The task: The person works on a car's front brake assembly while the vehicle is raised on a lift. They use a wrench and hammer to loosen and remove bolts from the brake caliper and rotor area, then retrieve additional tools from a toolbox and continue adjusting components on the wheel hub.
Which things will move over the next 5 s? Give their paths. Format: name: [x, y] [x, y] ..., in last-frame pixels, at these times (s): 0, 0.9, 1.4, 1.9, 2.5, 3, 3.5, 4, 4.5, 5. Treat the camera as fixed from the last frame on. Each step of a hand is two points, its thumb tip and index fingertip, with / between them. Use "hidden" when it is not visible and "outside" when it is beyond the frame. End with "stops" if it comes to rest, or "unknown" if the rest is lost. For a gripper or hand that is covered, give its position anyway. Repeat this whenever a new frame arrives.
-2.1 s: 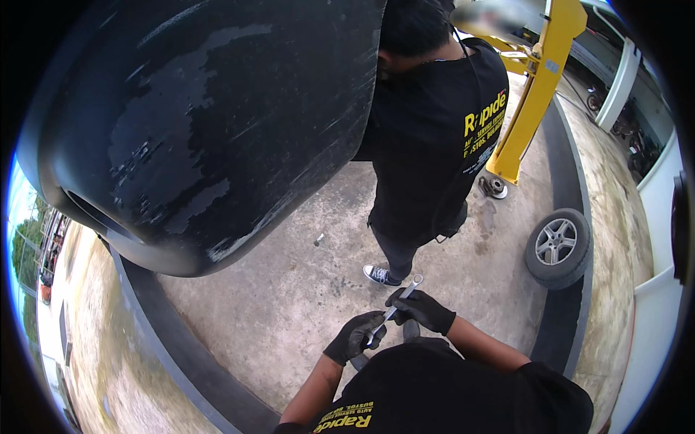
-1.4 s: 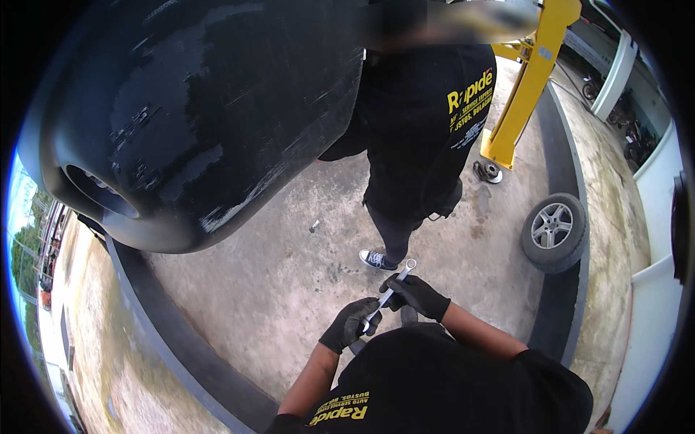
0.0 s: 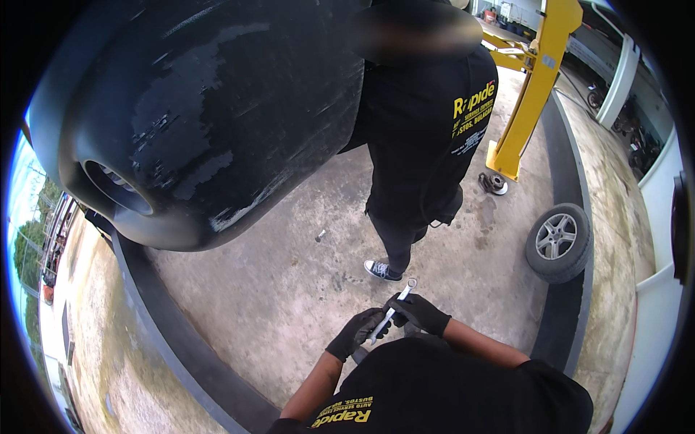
silver combination wrench: [392, 310] [382, 311] [386, 306] [383, 302] [352, 187] [356, 124] [363, 93] [368, 84] [377, 81] [367, 87]
left hand: [380, 314]/[387, 316] [372, 312]/[380, 315] [379, 309]/[385, 314] [373, 312]/[379, 319] [350, 195]/[351, 189] [356, 128]/[351, 120] [362, 99]/[360, 91] [367, 87]/[370, 84] [380, 82]/[378, 84] [366, 85]/[362, 86]
right hand: [391, 303]/[386, 312] [382, 303]/[378, 311] [386, 296]/[382, 306] [380, 300]/[375, 305] [420, 257]/[413, 261] [452, 223]/[446, 227] [446, 214]/[438, 217] [427, 147]/[418, 149] [442, 141]/[432, 141] [439, 140]/[430, 142]

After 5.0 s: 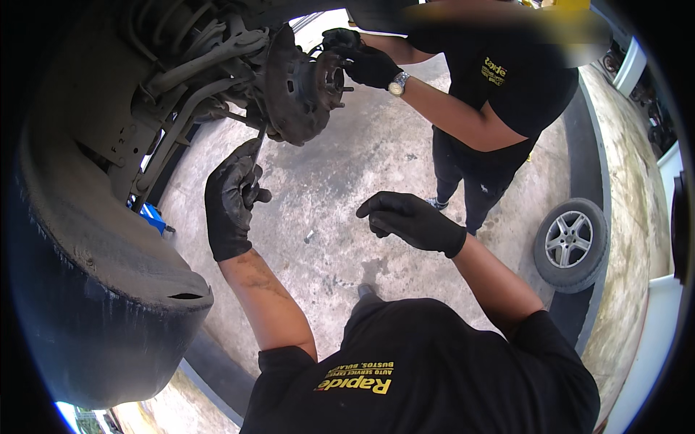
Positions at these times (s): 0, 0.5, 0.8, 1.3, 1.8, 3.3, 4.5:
silver combination wrench: [257, 150] [269, 157] [269, 153] [264, 154] [263, 150] [263, 146] [236, 141]
left hand: [248, 157]/[255, 144] [256, 155]/[268, 144] [258, 153]/[269, 140] [180, 171]/[204, 130] [191, 182]/[235, 145] [282, 177]/[275, 169] [182, 174]/[192, 159]
right hand: [373, 217]/[361, 219] [316, 157]/[305, 157] [275, 109]/[259, 100] [272, 120]/[262, 114] [276, 119]/[271, 116] [268, 138]/[264, 131] [265, 130]/[264, 123]

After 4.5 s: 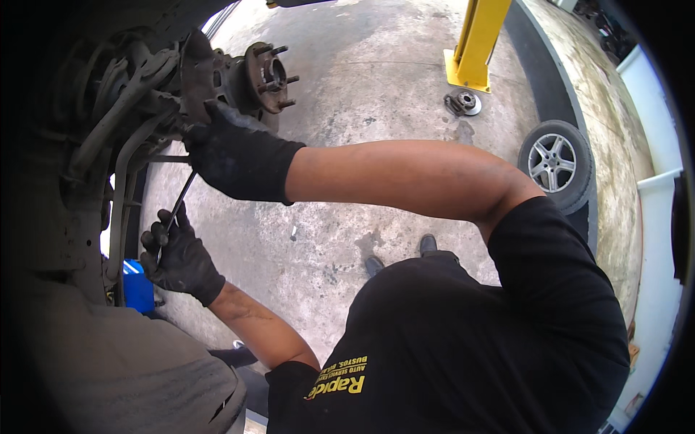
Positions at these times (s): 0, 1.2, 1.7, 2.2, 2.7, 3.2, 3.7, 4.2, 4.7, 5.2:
left hand: [144, 256]/[146, 237] [142, 239]/[142, 210] [117, 239]/[124, 232] [97, 258]/[108, 266] [112, 249]/[132, 240] [279, 278]/[289, 267] [385, 398]/[392, 391] [329, 420]/[333, 412] [311, 415]/[316, 409] [257, 415]/[258, 411]
right hand: [212, 166]/[207, 157] [216, 137]/[212, 134] [222, 142]/[216, 143] [223, 148]/[219, 143] [222, 148]/[219, 145] [209, 142]/[198, 151] [229, 150]/[211, 142] [356, 297]/[360, 298] [227, 355]/[231, 353] [252, 331]/[259, 329]

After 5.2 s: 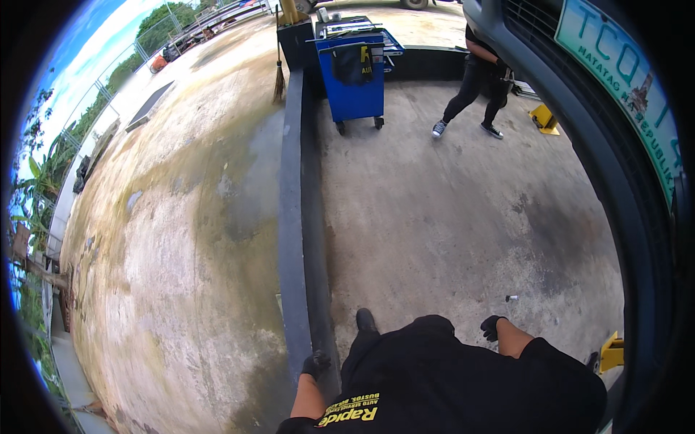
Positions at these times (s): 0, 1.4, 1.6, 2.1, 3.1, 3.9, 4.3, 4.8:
left hand: [318, 351]/[326, 351] [304, 203]/[308, 210] [303, 209]/[306, 216] [307, 201]/[310, 209] [307, 200]/[310, 208] [302, 198]/[305, 205] [303, 198]/[306, 204] [327, 144]/[329, 151]
right hand: [478, 324]/[478, 328] [408, 210]/[411, 217] [395, 187]/[398, 194] [400, 252]/[399, 261] [392, 233]/[392, 240] [390, 224]/[389, 232] [392, 210]/[391, 217] [403, 235]/[400, 240]

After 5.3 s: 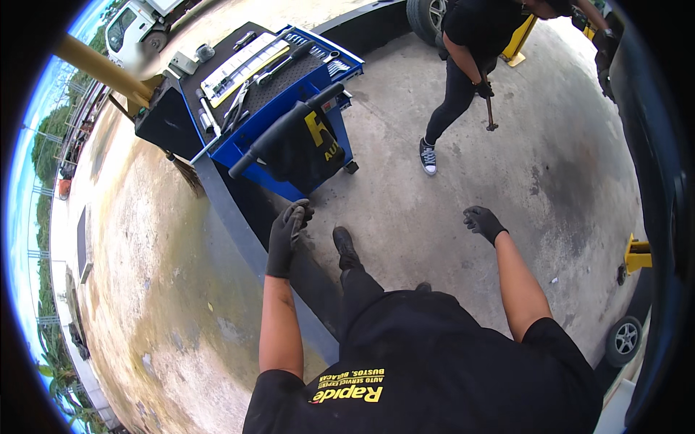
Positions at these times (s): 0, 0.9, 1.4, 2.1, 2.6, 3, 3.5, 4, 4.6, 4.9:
deep blue drawer with silver handle: hidden hidden hidden [332, 72] [306, 121] [316, 118] [344, 108] [323, 107] hidden hidden
blue drawer with white logo: hidden hidden hidden [308, 107] [308, 107] [308, 107] [308, 107] [307, 102] [326, 89] [344, 77]
left hand: [300, 208]/[307, 201] [306, 38]/[311, 39] [316, 48]/[319, 50] [317, 45]/[318, 51] stops
right hand: [468, 212]/[464, 214] [381, 66]/[386, 70] [347, 82]/[348, 91] [330, 80]/[330, 81] [329, 141]/[329, 147] [341, 136]/[344, 146] [367, 120]/[369, 128] [316, 119]/[313, 126] [339, 106]/[342, 115] [360, 92]/[363, 99]

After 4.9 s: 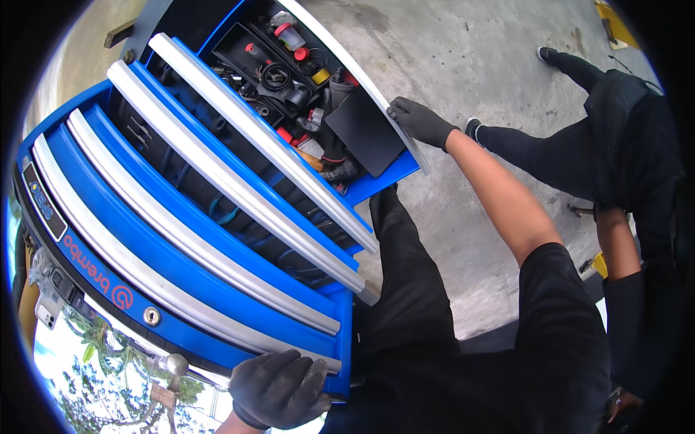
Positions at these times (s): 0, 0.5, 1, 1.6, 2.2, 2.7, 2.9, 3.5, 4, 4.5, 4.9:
wooden-handled ball-peen hammer: [307, 159] [301, 124] [389, 71] [430, 123] [431, 340] [423, 358] [433, 378] [489, 394] [528, 379] stops
blue drawer with white logo: [353, 71] [408, 68] [408, 68] [367, 53] hidden hidden hidden hidden hidden hidden hidden
left hand: [331, 395]/[316, 370] [332, 391]/[318, 369] [328, 387]/[315, 360] [327, 374]/[323, 356] outside/[383, 433] [410, 399]/[415, 392] [438, 398]/[439, 393] [476, 395]/[489, 396] [553, 348]/[553, 343] [576, 326]/[574, 309] [565, 312]/[558, 285]
right hand: [389, 110]/[391, 115] [350, 127]/[346, 114] [363, 93]/[361, 93] [415, 136]/[418, 137] [416, 342]/[418, 338] [408, 362]/[412, 359] [421, 363]/[429, 359] [499, 379]/[499, 374] [533, 372]/[531, 368] stops

